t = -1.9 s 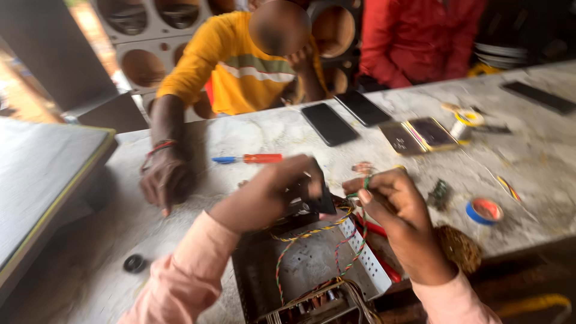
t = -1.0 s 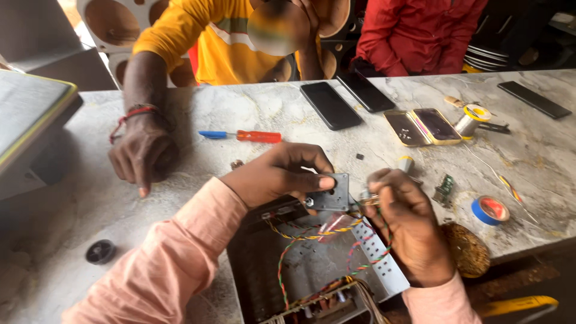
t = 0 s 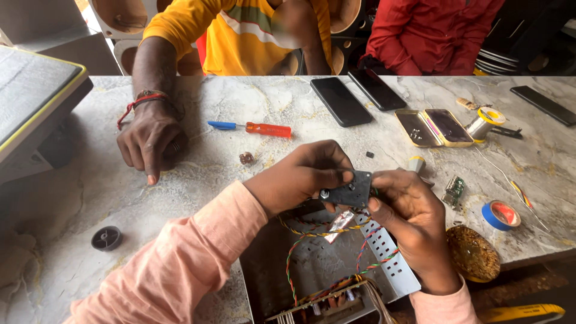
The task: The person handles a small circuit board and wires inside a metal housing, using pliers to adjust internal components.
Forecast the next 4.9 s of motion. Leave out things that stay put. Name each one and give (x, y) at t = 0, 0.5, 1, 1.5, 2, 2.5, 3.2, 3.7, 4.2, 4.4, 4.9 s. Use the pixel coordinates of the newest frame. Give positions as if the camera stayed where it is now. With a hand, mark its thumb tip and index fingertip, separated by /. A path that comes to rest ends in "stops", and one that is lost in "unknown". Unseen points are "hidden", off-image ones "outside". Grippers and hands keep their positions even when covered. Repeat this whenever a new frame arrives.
small wired potentiometer: (373, 193) (370, 189) hidden hidden hidden (360, 188) (355, 196) (353, 194) (358, 195) (354, 197) (350, 192)
left hand: (347, 179)/(348, 176) (341, 168)/(343, 169) (347, 172)/(349, 173) (351, 172)/(346, 176) (350, 169)/(345, 173) (365, 176)/(350, 177) (361, 180)/(348, 181) (361, 179)/(346, 181) (357, 183)/(351, 175) (346, 190)/(346, 181) (351, 183)/(348, 174)
right hand: (372, 203)/(378, 182) (377, 204)/(379, 183) (367, 206)/(373, 192) (366, 202)/(374, 197) (364, 204)/(372, 197) (368, 203)/(369, 187) (370, 207)/(376, 196) (366, 207)/(366, 192) (366, 206)/(369, 193) (374, 213)/(373, 194) (419, 184)/(418, 176)

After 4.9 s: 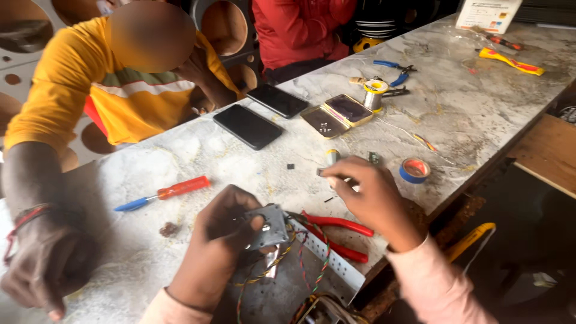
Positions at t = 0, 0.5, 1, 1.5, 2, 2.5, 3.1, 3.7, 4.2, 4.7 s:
black mounting plate: (267, 227) (267, 230) (263, 240) (265, 234) (267, 233) (265, 232) (252, 224) (260, 210) (256, 219) (280, 225)
small wired potentiometer: (266, 227) (267, 230) (268, 230) (270, 229) (272, 228) (262, 227) (249, 226) (258, 204) (255, 214) (291, 201)
small circuit board in reddish wrap: (272, 263) (261, 267) (265, 287) (261, 286) (263, 281) (264, 281) (262, 258) (273, 252) (270, 258) (294, 268)
small metal nut: hidden hidden hidden (272, 226) (275, 225) (269, 254) (262, 288) stops
left hand: (263, 218)/(258, 210) (259, 224)/(268, 204) (253, 229)/(269, 216) (249, 231)/(267, 216) (254, 228)/(268, 216) (259, 222)/(269, 216) (235, 208)/(246, 209) (267, 238)/(264, 193) (269, 242)/(262, 208) (276, 243)/(270, 223)
right hand: (332, 182)/(328, 175) (317, 196)/(310, 186) (272, 243)/(270, 233) (279, 242)/(276, 225) (275, 236)/(275, 224) (275, 227)/(276, 215) (286, 223)/(282, 210) (281, 228)/(286, 213) (282, 239)/(277, 219) (295, 211)/(298, 197)

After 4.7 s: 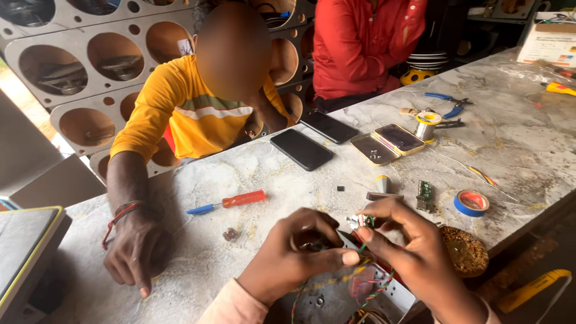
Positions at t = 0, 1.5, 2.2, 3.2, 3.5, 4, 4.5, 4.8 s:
black mounting plate: (347, 243) (300, 301) stops
small wired potentiometer: (359, 221) (327, 219) (335, 224) (332, 231) stops
red-handled pliers: hidden (418, 193) (406, 229) (406, 230) stops
left hand: (347, 257)/(340, 239) (318, 222)/(332, 208) (326, 224)/(339, 211) (329, 227)/(343, 223) stops
right hand: (363, 231)/(365, 219) (414, 228)/(401, 215) (439, 253)/(395, 217) (438, 251)/(395, 222) (432, 255)/(390, 215) (427, 251)/(398, 229) stops

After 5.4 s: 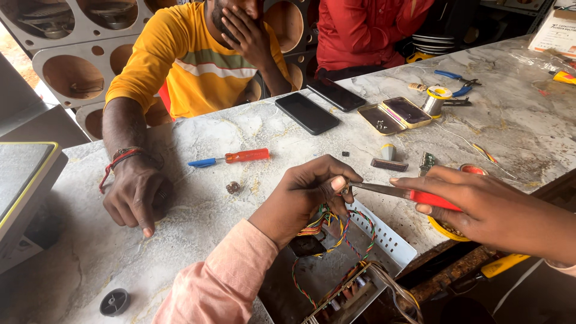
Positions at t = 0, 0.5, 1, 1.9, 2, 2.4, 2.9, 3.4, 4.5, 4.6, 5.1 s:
black mounting plate: (307, 247) (307, 247) (307, 247) (307, 247) (307, 247) (307, 247) (318, 228) (328, 211) (331, 199) (334, 199) (331, 208)
small wired potentiometer: (346, 186) (345, 187) (356, 193) (341, 173) (336, 170) (327, 176) (348, 162) (366, 155) hidden hidden (332, 208)
red-handled pliers: (409, 194) (406, 197) (415, 196) (407, 179) (383, 182) (370, 195) stops
small circuit board in reddish wrap: hidden hidden hidden hidden hidden hidden hidden (365, 214) (345, 232) (349, 234) (349, 244)
left hand: (344, 181)/(356, 181) (344, 183)/(356, 181) (348, 196)/(355, 188) (336, 177)/(333, 170) (331, 174)/(331, 166) (324, 183)/(319, 174) (334, 201)/(311, 187) (335, 210)/(327, 198) (331, 199)/(320, 192) (332, 198)/(319, 196) (336, 198)/(325, 198)
right hand: (424, 212)/(397, 189) (414, 227)/(416, 205) (414, 225)/(420, 197) (401, 199)/(409, 184) (387, 202)/(394, 182) (360, 174)/(367, 168) (356, 177)/(349, 172) (372, 162)/(366, 163) (351, 196)/(336, 187) (350, 198)/(341, 187) (356, 206)/(349, 193)

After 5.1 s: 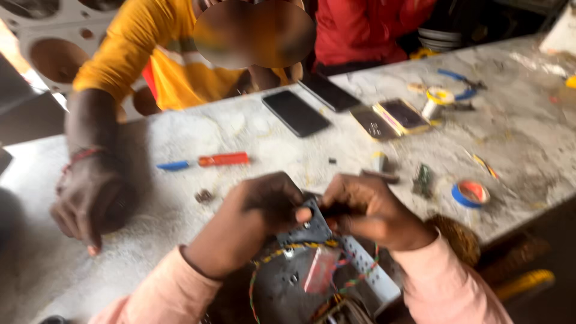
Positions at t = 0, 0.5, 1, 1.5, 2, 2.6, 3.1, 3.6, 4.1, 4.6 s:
black mounting plate: (303, 226) (291, 217) (297, 222) (297, 214) (304, 208) (312, 213) (299, 215) (294, 229) (301, 230) (305, 230)
small wired potentiometer: (307, 225) (305, 219) (303, 213) (302, 206) (305, 207) (306, 208) (307, 209) (306, 216) (304, 224) (309, 229)
small circuit board in reddish wrap: (320, 270) (306, 261) (310, 269) (305, 252) (302, 249) (305, 249) (306, 246) (307, 270) (311, 268) (326, 268)
left hand: (306, 217)/(296, 215) (298, 203)/(284, 202) (298, 204)/(288, 202) (298, 192)/(297, 196) (298, 201)/(300, 196) (302, 212)/(301, 199) (301, 207)/(297, 194) (293, 222)/(289, 193) (295, 224)/(295, 194) (269, 259)/(279, 255)
right hand: (334, 224)/(326, 208) (316, 250)/(311, 226) (323, 263)/(320, 251) (324, 217)/(320, 209) (325, 209)/(321, 214) (343, 191)/(342, 177) outside/(535, 187) (343, 183)/(341, 183) (364, 181)/(361, 179) (374, 178)/(372, 177)

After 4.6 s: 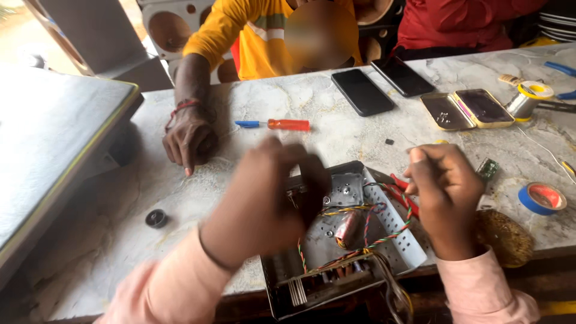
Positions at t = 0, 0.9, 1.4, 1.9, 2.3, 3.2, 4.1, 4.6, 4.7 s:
black mounting plate: (342, 192) (342, 192) (342, 192) (347, 197) (351, 200) (334, 179) (332, 187) stops
small wired potentiometer: (347, 190) (347, 190) hidden hidden hidden hidden (337, 182) stops
small circuit board in reddish wrap: (348, 229) (348, 229) (348, 229) (348, 229) (348, 229) (327, 229) (331, 233) stops
small metal nut: (329, 233) hidden hidden hidden hidden (386, 174) hidden hidden hidden
left hand: (305, 198)/(314, 195) (332, 237)/(320, 237) (324, 245)/(330, 242) (407, 203)/(396, 196) (366, 196)/(368, 174) (339, 162)/(346, 160) (342, 168)/(341, 163) stops
right hand: (416, 158)/(415, 158) (433, 169)/(426, 170) (423, 182)/(417, 184) (415, 199)/(410, 193) (426, 180)/(425, 178) (388, 173)/(388, 171) (339, 185)/(334, 176) (346, 186)/(339, 179) (346, 188)/(338, 178)

